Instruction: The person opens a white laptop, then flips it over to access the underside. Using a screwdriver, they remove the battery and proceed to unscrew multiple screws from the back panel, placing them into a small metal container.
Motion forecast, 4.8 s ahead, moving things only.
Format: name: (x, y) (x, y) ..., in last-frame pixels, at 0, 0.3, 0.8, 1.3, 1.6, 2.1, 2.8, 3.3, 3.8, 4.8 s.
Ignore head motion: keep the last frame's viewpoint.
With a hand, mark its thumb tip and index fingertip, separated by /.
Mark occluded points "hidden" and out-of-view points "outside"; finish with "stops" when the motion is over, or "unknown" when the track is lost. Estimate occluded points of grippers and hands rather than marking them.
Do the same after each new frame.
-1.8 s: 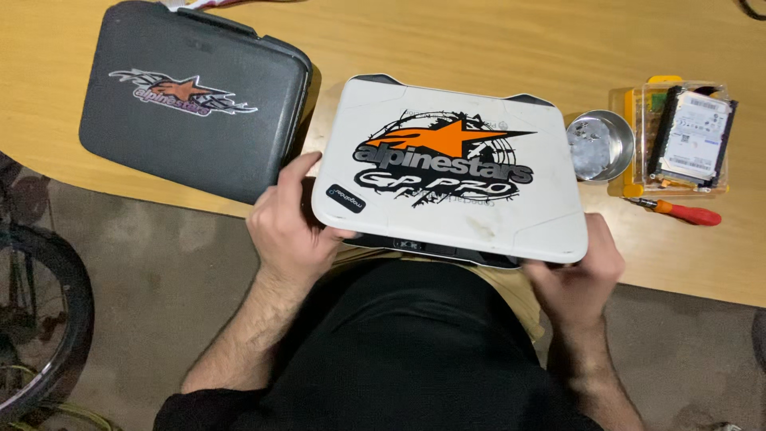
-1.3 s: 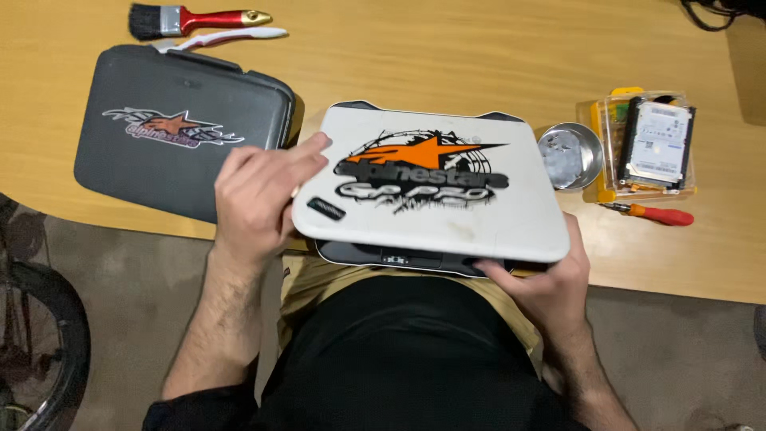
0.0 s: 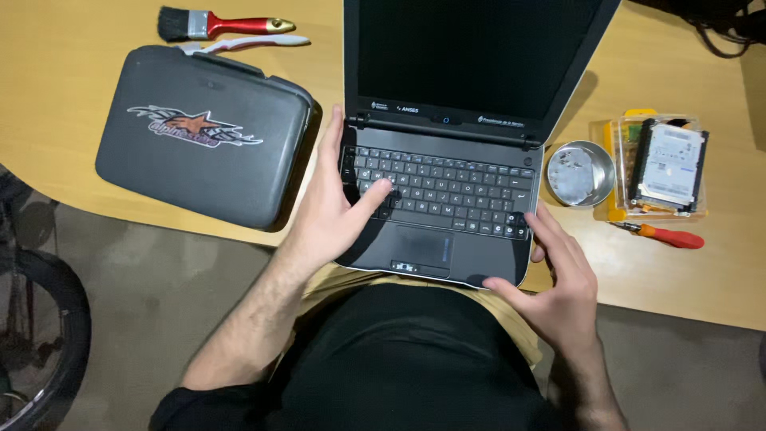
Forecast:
white laptop: (438, 182) (434, 185) (438, 202) (443, 189) (442, 187) (449, 182) (451, 179) (443, 195) (440, 199) (439, 201)
left hand: (385, 182)/(335, 113) (349, 184)/(328, 126) (245, 186)/(319, 151) (270, 230)/(329, 149) (263, 225)/(328, 144) (324, 277)/(328, 170) (328, 260)/(336, 168) (347, 279)/(335, 199) (339, 277)/(332, 188) (335, 260)/(340, 231)
right hand: (486, 279)/(531, 215) (484, 305)/(543, 213) (510, 326)/(561, 253) (533, 290)/(575, 242) (546, 293)/(579, 250) (570, 257)/(582, 226) (578, 284)/(587, 235) (522, 315)/(575, 230) (515, 326)/(561, 241) (503, 308)/(521, 256)

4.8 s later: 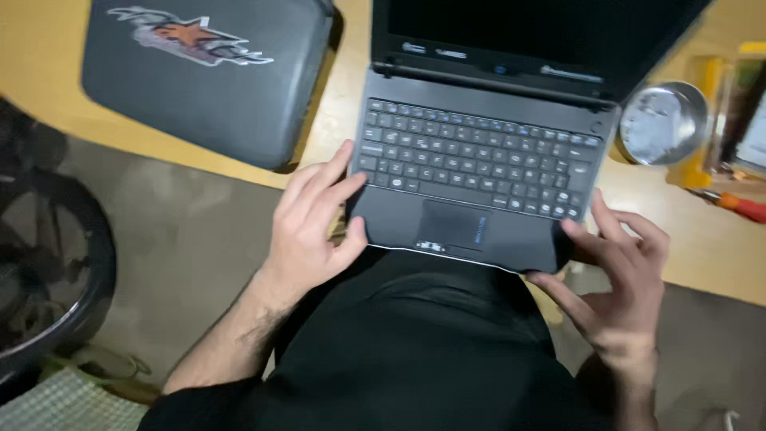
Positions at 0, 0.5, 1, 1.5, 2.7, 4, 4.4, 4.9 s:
white laptop: (481, 150) (481, 143) (482, 142) (477, 143) (469, 166) (387, 62) (408, 119) (469, 156)
laptop battery: hidden hidden hidden hidden hidden hidden (437, 42) (486, 76)
left hand: (354, 211)/(361, 179) (373, 188)/(359, 149) (377, 43)/outside (383, 65)/(369, 19) (418, 274)/(446, 200) (251, 189)/(369, 115) (299, 152)/(292, 75) (385, 182)/(348, 119)
right hand: (536, 274)/(570, 221) (527, 276)/(569, 219) (515, 278)/(569, 228) (517, 277)/(569, 223) (568, 264)/(609, 197) (402, 246)/(423, 166) (435, 239)/(437, 173) (476, 255)/(498, 193)

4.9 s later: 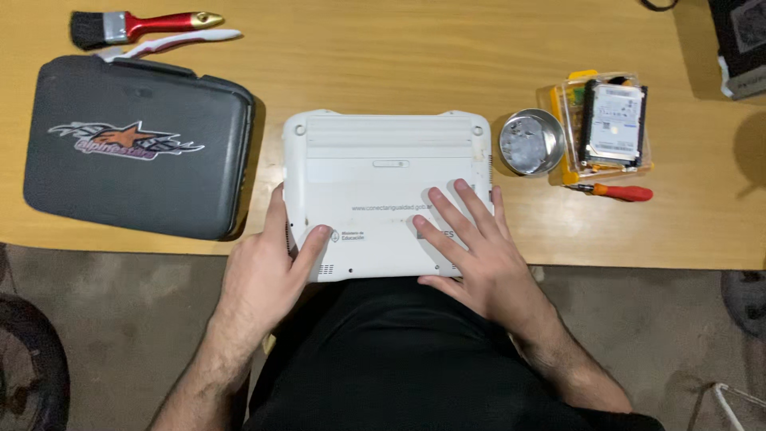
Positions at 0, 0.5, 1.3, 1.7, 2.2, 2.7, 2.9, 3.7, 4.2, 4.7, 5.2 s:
white laptop: (388, 195) (391, 192) (395, 225) stops
red and orange screwdriver: (612, 190) (612, 190) (612, 190) (611, 196) (576, 252) (427, 157) (439, 154) (438, 158) (475, 164) (490, 192) (478, 199)
laptop battery: (387, 131) (392, 131) (396, 169) (392, 167) stops
left hand: (321, 230)/(282, 183) (332, 202)/(278, 150) (366, 259)/(329, 189) (397, 273)/(370, 202) (404, 280)/(374, 195) (402, 278)/(373, 201) (403, 279)/(372, 201) (423, 285)/(392, 201) (421, 277)/(396, 201) (420, 275)/(399, 199) (424, 275)/(402, 198)
right hand: (416, 279)/(417, 221) (417, 278)/(418, 225) (546, 254)/(549, 248) (618, 200)/(625, 192) (590, 260)/(611, 253) (414, 173)/(405, 149) (421, 182)/(418, 142) (422, 185)/(423, 151) (467, 159)/(452, 140) (472, 187)/(497, 178) (461, 198)/(483, 185)

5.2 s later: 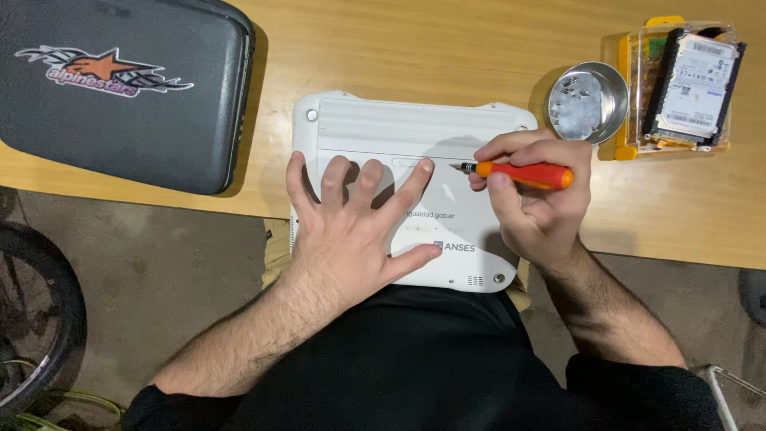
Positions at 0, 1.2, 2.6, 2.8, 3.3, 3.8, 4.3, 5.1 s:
white laptop: (412, 192) (412, 192) (412, 192) (412, 192) (412, 192) (412, 192) (401, 215) (425, 235)
red and orange screwdriver: (517, 174) (468, 216) (479, 216) (479, 216) (481, 212) (481, 209) (494, 203) (363, 143)
laptop battery: (416, 126) (416, 127) (374, 5) (356, 7) outside hidden hidden hidden
left hand: (439, 252)/(423, 163) (440, 252)/(425, 161) (304, 10)/(305, 17) (315, 15)/(308, 1) (351, 0)/outside outside (317, 154)/(313, 102) (352, 200)/(336, 127)
right hand: (495, 169)/(525, 156) (453, 204)/(466, 205) (461, 197)/(461, 200) (462, 193)/(460, 197) (463, 193)/(460, 195) (460, 198)/(458, 196) (469, 208)/(509, 178) (366, 164)/(386, 120)

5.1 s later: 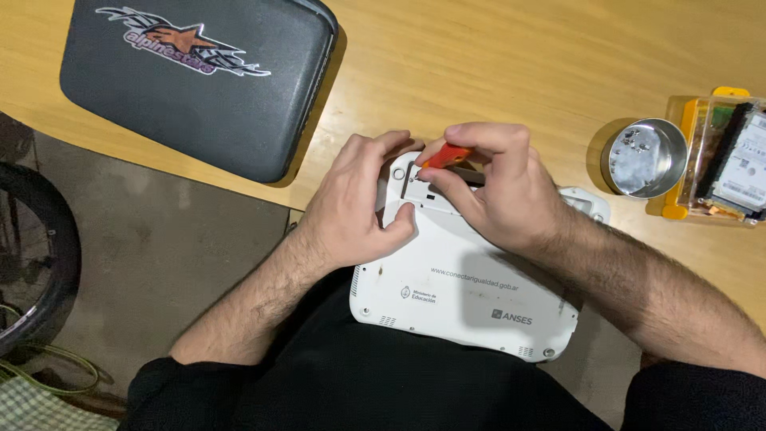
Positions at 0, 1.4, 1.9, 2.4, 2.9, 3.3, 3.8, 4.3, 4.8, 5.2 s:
red and orange screwdriver: (440, 158) (438, 165) (430, 162) (425, 169) (424, 174) (426, 162) (422, 165) (430, 163) (428, 161) (421, 168)
right hand: (427, 177)/(462, 139) (408, 189)/(451, 145) (405, 180)/(429, 136) (407, 188)/(420, 148) (410, 187)/(412, 160) (415, 176)/(422, 143) (410, 179)/(422, 151) (412, 175)/(428, 149) (414, 168)/(427, 144) (413, 178)/(422, 149)

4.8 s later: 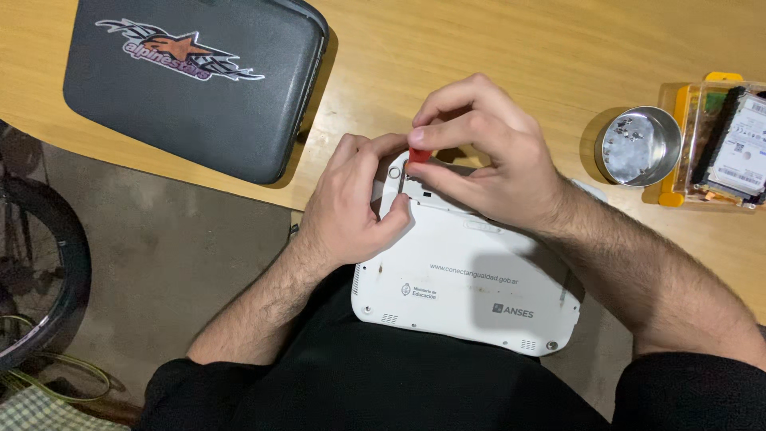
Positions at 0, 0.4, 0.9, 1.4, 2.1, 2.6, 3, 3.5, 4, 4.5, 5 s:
right hand: (405, 164)/(416, 139) (404, 174)/(411, 144) (406, 173)/(419, 152) (410, 171)/(417, 147) (405, 171)/(419, 143) (415, 161)/(419, 140) (413, 160)/(420, 138) (419, 159)/(419, 150) (413, 173)/(417, 157) (405, 180)/(413, 163) (416, 159)/(411, 146)

